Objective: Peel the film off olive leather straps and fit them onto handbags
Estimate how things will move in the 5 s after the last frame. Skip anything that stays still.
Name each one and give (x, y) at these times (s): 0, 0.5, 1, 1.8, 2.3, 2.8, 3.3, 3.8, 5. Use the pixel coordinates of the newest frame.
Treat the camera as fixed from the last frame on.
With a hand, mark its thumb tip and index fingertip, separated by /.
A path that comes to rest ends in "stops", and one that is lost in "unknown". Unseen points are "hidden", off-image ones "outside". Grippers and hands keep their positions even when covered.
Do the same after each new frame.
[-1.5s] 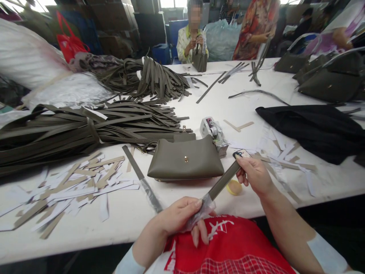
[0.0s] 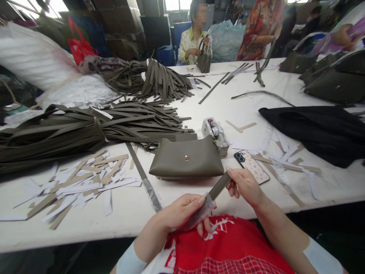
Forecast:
olive leather handbag: (186, 158) (186, 158) (186, 158) (189, 169) (193, 176) (199, 185) (196, 194) (197, 186) (202, 192)
olive leather strap with clear film: (191, 219) (194, 218) (197, 225) (64, 220) outside (211, 162) (183, 204) (172, 205) (178, 204)
left hand: (205, 199)/(215, 213) (208, 198)/(216, 213) (218, 199)/(223, 210) (43, 120)/(73, 122) (131, 70)/(132, 97) (219, 163)/(215, 164) (186, 201)/(181, 208) (172, 196)/(167, 215) (222, 166)/(213, 175)
right hand: (226, 168)/(227, 187) (241, 165)/(228, 187) (224, 178)/(226, 193) (210, 166)/(214, 151) unknown

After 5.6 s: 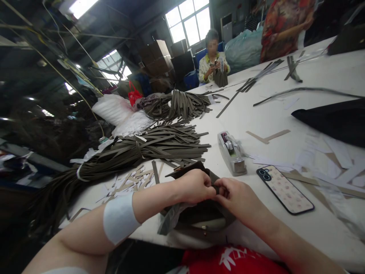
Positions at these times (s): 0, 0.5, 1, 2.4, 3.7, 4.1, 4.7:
olive leather handbag: (201, 214) (200, 215) (200, 216) (193, 182) (188, 196) (189, 189) (191, 201)
olive leather strap with clear film: (171, 218) (172, 219) (169, 222) (158, 165) (144, 183) (148, 171) (218, 194)
right hand: (217, 196)/(215, 191) (215, 196)/(214, 191) (216, 198)/(213, 196) (211, 197)/(210, 196) (218, 199)/(218, 199) (220, 198)/(217, 194) (226, 195)/(229, 193)

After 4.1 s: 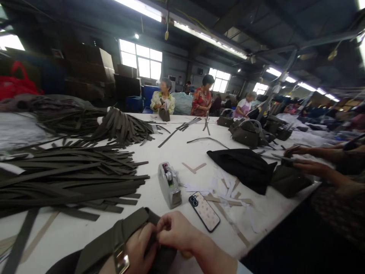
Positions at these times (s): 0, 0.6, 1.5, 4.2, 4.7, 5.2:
olive leather handbag: (117, 247) (117, 267) (122, 266) (145, 216) (135, 237) (121, 266)
olive leather strap with clear film: (23, 240) (158, 237) (163, 230) hidden hidden outside
left hand: (153, 239)/(157, 237) (155, 248)/(154, 236) (151, 247)/(148, 236) unknown
right hand: (159, 242)/(156, 238) (167, 233)/(169, 232) (182, 211)/(184, 216) (152, 248)/(150, 231) unknown

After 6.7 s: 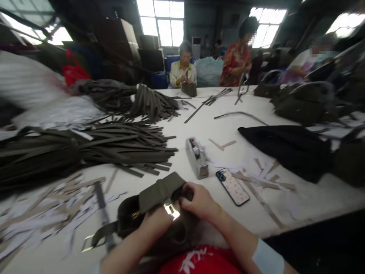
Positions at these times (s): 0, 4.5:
olive leather handbag: (157, 213) (144, 213)
olive leather strap with clear film: (103, 209) (132, 208)
left hand: (174, 206)/(176, 202) (117, 240)/(120, 215)
right hand: (181, 202)/(182, 196) (164, 199)/(157, 201)

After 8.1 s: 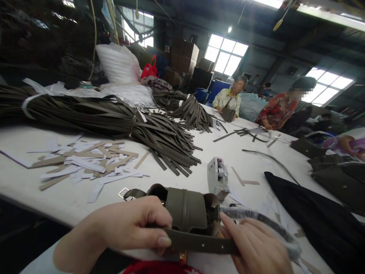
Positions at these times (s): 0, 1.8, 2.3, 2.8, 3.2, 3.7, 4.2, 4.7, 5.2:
olive leather handbag: (182, 217) (182, 217) (183, 214) (183, 211) (188, 206) (189, 205) (190, 204) (196, 228) (185, 229)
olive leather strap with clear film: (251, 228) hidden (276, 213) (327, 223) (310, 161) (222, 183) (187, 193) (166, 187) (158, 193)

